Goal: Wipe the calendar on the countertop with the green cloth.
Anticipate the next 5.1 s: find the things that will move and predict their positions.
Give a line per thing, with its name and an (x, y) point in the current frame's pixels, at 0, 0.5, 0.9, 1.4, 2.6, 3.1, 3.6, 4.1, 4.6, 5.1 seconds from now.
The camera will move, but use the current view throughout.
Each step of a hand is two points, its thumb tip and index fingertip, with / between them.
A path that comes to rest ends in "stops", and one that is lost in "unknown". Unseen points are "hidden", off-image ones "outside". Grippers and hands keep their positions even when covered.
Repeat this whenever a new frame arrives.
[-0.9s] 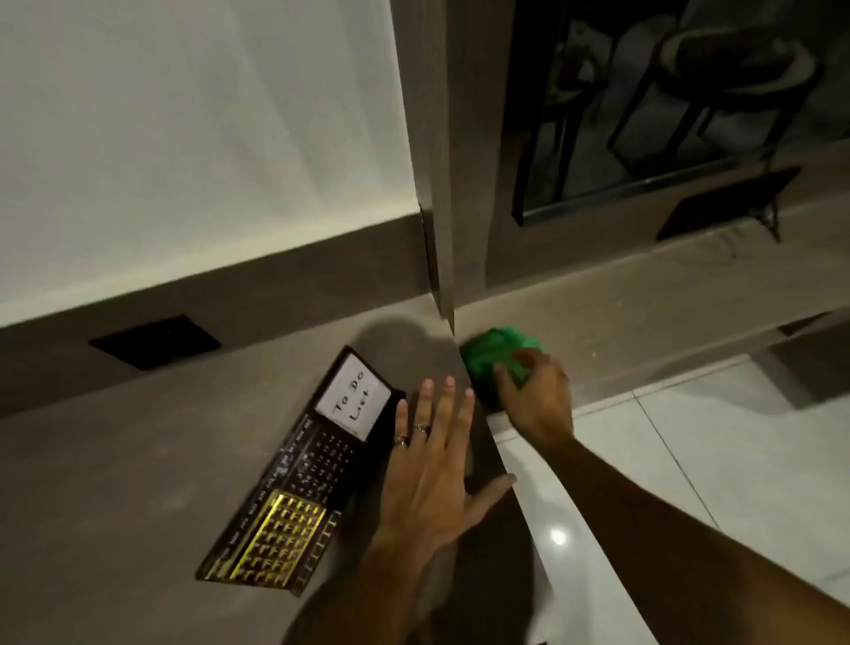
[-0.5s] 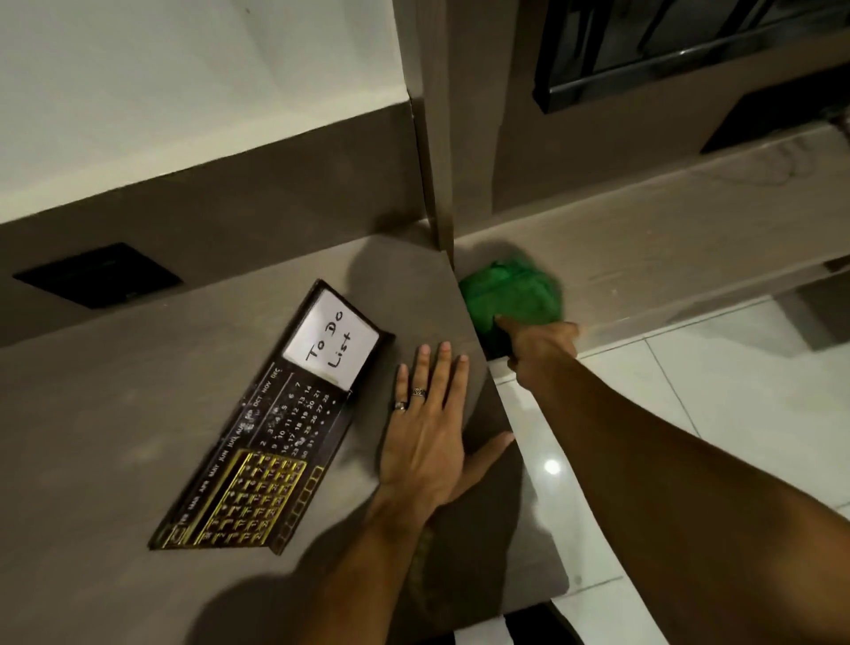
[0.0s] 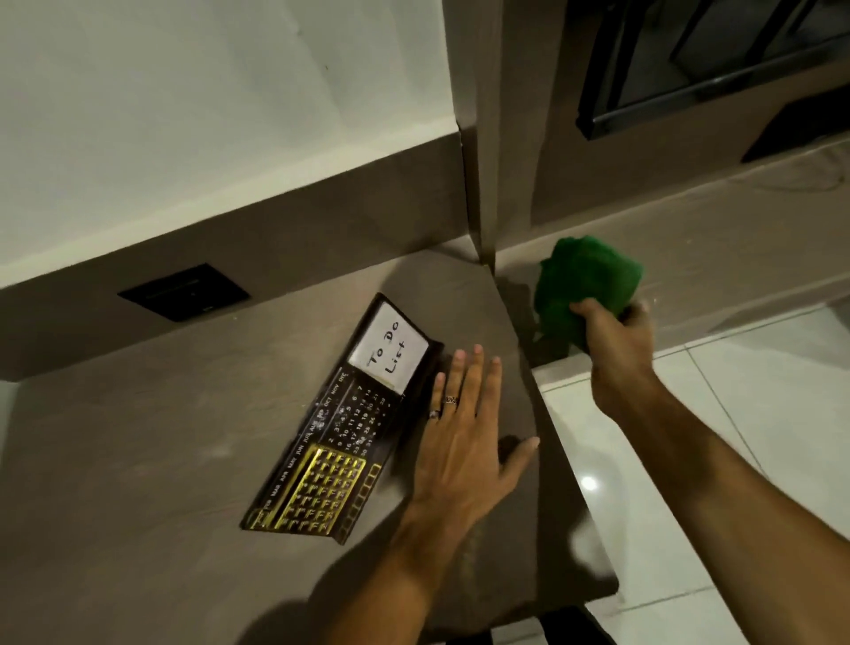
green cloth: (584, 283) (383, 442) (373, 419) (351, 474) (415, 390) (357, 511) (302, 494) (355, 347) (378, 459) (390, 446)
left hand: (538, 435)/(490, 353) (328, 503)/(261, 414) (315, 513)/(276, 416) (315, 503)/(274, 419) (323, 519)/(285, 421) (314, 517)/(263, 428) (302, 513)/(287, 444) (318, 524)/(270, 438) stops
right hand: (576, 306)/(599, 294) (418, 504)/(410, 412) (377, 465)/(376, 392) (355, 515)/(338, 443) (409, 419)/(415, 378) (369, 526)/(368, 457) (309, 552)/(278, 492) (359, 404)/(326, 354) (402, 504)/(366, 443) (419, 488)/(381, 439)

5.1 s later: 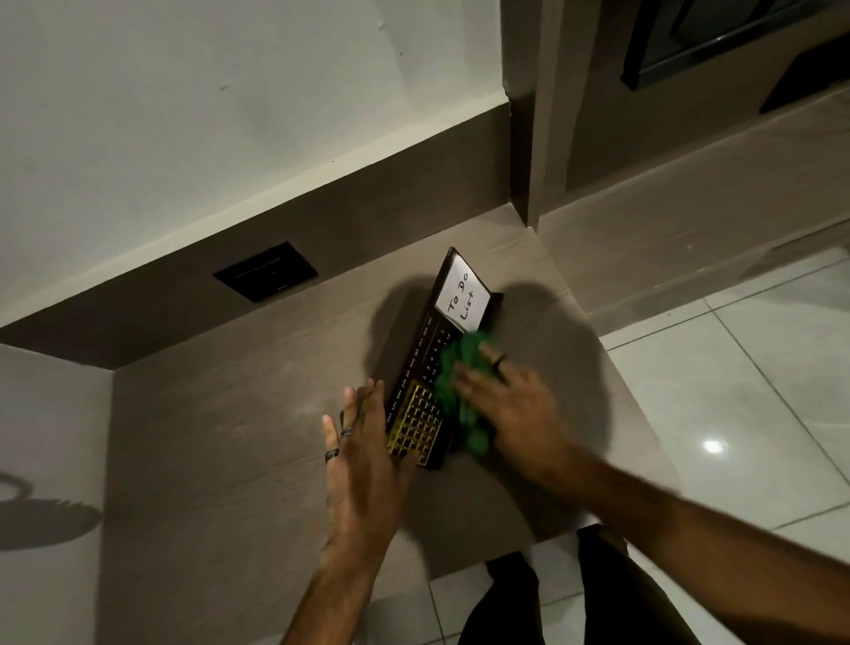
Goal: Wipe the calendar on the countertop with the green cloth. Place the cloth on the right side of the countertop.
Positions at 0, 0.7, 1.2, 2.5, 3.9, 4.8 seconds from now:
green cloth: (466, 386) (449, 512) (430, 373) (446, 432) (598, 220) (588, 258)
left hand: (418, 444)/(375, 373) (419, 447)/(368, 376) (421, 439)/(375, 374) (426, 444)/(386, 376) (618, 393)/(570, 328) (530, 396)/(500, 332)
right hand: (495, 420)/(459, 379) (459, 546)/(427, 488) (454, 417)/(438, 346) (470, 467)/(441, 410) (622, 244)/(617, 199) (509, 329)/(494, 255)

